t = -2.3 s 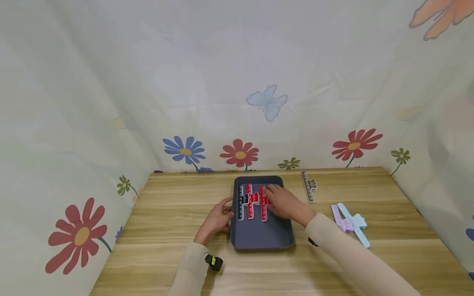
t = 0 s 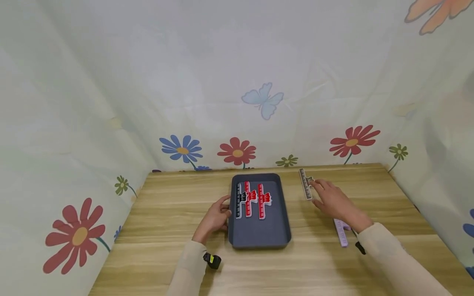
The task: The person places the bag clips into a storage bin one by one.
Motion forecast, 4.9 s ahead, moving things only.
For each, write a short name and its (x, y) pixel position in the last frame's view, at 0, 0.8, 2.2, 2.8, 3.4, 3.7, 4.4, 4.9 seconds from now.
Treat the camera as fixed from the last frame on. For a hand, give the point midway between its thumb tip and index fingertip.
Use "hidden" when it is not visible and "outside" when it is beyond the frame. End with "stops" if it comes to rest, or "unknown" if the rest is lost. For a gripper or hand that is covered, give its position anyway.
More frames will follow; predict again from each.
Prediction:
gray translucent bag clip: (307, 183) (307, 183) (305, 184) (305, 184) (302, 185) (299, 186) (289, 185) (282, 187)
right hand: (305, 191) (300, 184) (301, 181) (302, 181) (298, 183) (295, 183) (286, 183) (280, 185)

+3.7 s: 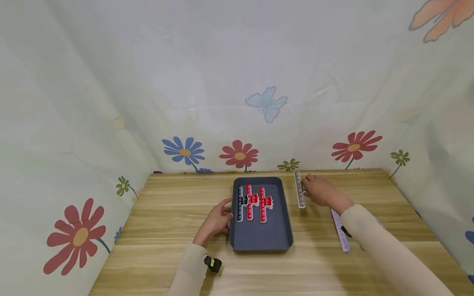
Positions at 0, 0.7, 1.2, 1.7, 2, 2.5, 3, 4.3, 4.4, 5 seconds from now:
gray translucent bag clip: (301, 189) (292, 189) (285, 190) (275, 195) (266, 197) (257, 206) (249, 214) (241, 225) stops
right hand: (296, 187) (288, 186) (282, 189) (273, 192) (265, 195) (255, 203) (247, 210) (239, 221) (238, 219) (242, 210)

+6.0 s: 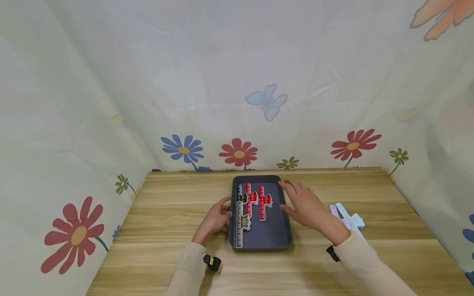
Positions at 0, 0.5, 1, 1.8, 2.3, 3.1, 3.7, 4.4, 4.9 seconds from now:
lavender bag clip: (340, 221) (340, 221) (340, 221) (340, 221) (340, 225) (336, 223) (332, 217) (321, 209) (313, 204)
right hand: (274, 194) (293, 196) (314, 203) (334, 219) (334, 221) (332, 218) (327, 213) (318, 207) (308, 203)

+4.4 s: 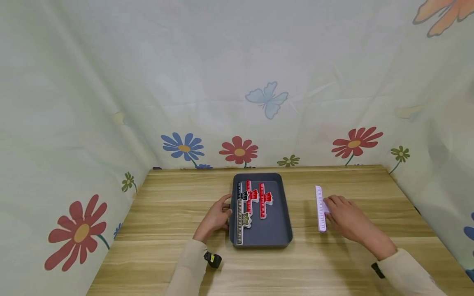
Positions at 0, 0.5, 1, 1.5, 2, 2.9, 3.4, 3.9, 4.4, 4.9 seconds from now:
lavender bag clip: (321, 208) (313, 203) (298, 202) (280, 206) (267, 213) (258, 218) (255, 222) stops
right hand: (318, 206) (309, 202) (295, 200) (278, 203) (264, 209) (255, 214) (252, 218) (252, 219) (257, 211) (268, 204)

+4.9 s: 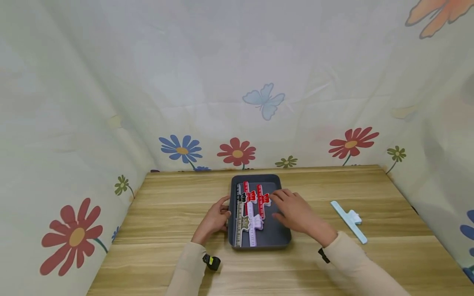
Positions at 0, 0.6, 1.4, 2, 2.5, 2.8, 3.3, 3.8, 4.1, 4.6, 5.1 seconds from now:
light blue bag clip: (350, 220) (350, 220) (350, 220) (350, 220) (350, 220) (349, 221) (347, 220) (345, 218) (340, 216) (334, 211) (326, 208)
right hand: (265, 204) (287, 197) (317, 199) (336, 206) (343, 210) (343, 213) (342, 215) (341, 212) (336, 210) (330, 209) (323, 205)

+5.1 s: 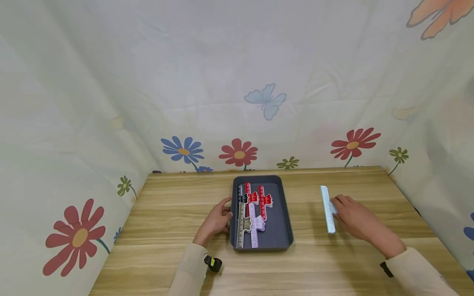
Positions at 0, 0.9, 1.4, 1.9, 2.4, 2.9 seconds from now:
light blue bag clip: (329, 209) (305, 207) (291, 211) (277, 213) (271, 218) (268, 219)
right hand: (325, 206) (303, 204) (289, 207) (274, 210) (266, 213) (265, 215)

